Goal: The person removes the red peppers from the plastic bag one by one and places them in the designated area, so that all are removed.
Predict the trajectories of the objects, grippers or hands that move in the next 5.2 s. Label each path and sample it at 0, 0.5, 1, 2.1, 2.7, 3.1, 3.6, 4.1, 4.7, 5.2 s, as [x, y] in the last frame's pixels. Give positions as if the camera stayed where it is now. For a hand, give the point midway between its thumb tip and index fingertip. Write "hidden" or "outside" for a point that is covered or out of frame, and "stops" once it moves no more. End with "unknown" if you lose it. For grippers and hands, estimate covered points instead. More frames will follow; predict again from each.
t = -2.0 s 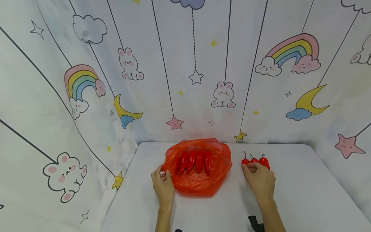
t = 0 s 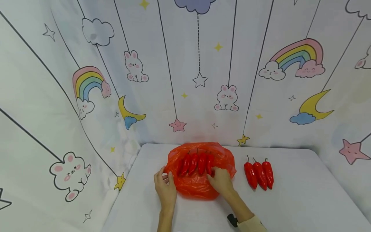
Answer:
red pepper: [210, 163] [210, 163] [210, 163] [212, 162] [214, 162] [216, 163] [220, 164] [228, 162] [234, 163] [238, 165]
right hand: [209, 177] [210, 176] [214, 172] [215, 171] [217, 172] [219, 173] [223, 174] [230, 173] [237, 175] [240, 177]

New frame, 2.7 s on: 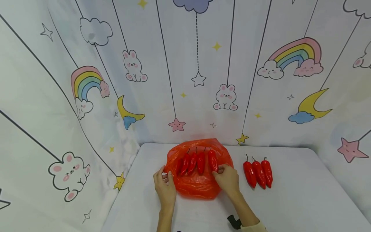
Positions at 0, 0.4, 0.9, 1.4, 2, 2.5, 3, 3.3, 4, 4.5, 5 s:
red pepper: [213, 161] [215, 163] [219, 163] [227, 162] [233, 162] [237, 164] [241, 168] [243, 171] [245, 173] stops
right hand: [216, 171] [218, 173] [222, 173] [229, 172] [236, 174] [239, 176] [244, 180] [246, 183] [250, 186] [250, 191] [251, 185]

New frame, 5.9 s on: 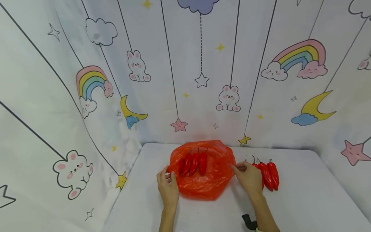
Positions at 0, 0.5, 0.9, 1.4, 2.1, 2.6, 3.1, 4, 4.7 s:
right hand: [236, 167] [223, 166] [210, 169] [209, 169] [204, 171] [205, 172] [207, 172] [209, 177] [212, 178]

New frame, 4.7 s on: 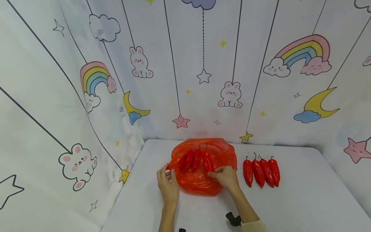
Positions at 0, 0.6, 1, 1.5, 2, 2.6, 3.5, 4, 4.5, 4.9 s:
red pepper: [209, 163] [210, 164] [213, 165] [219, 167] [232, 167] [246, 171] [260, 177] [272, 181] [276, 185] [280, 187]
right hand: [213, 174] [215, 176] [218, 177] [224, 179] [235, 180] [250, 184] [265, 191] [277, 195] [282, 199] [286, 203]

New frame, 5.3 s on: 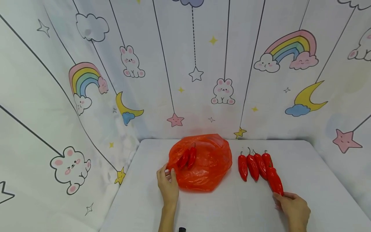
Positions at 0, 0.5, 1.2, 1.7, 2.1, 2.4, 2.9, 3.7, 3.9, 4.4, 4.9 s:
right hand: [282, 196] [287, 192] [235, 170] [214, 163] [205, 160] [199, 160] [196, 160] [193, 164] stops

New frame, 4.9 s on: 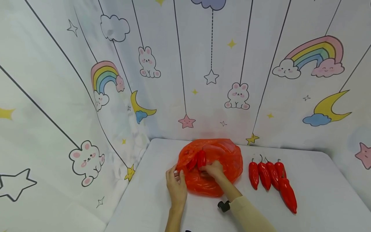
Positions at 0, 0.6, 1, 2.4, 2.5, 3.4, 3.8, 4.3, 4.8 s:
red pepper: [201, 159] [205, 161] [207, 162] [215, 168] [216, 168] [226, 170] [233, 174] [246, 177] [256, 182]
right hand: [203, 168] [209, 170] [210, 170] [219, 177] [220, 178] [229, 181] [236, 183] [250, 186] [260, 190]

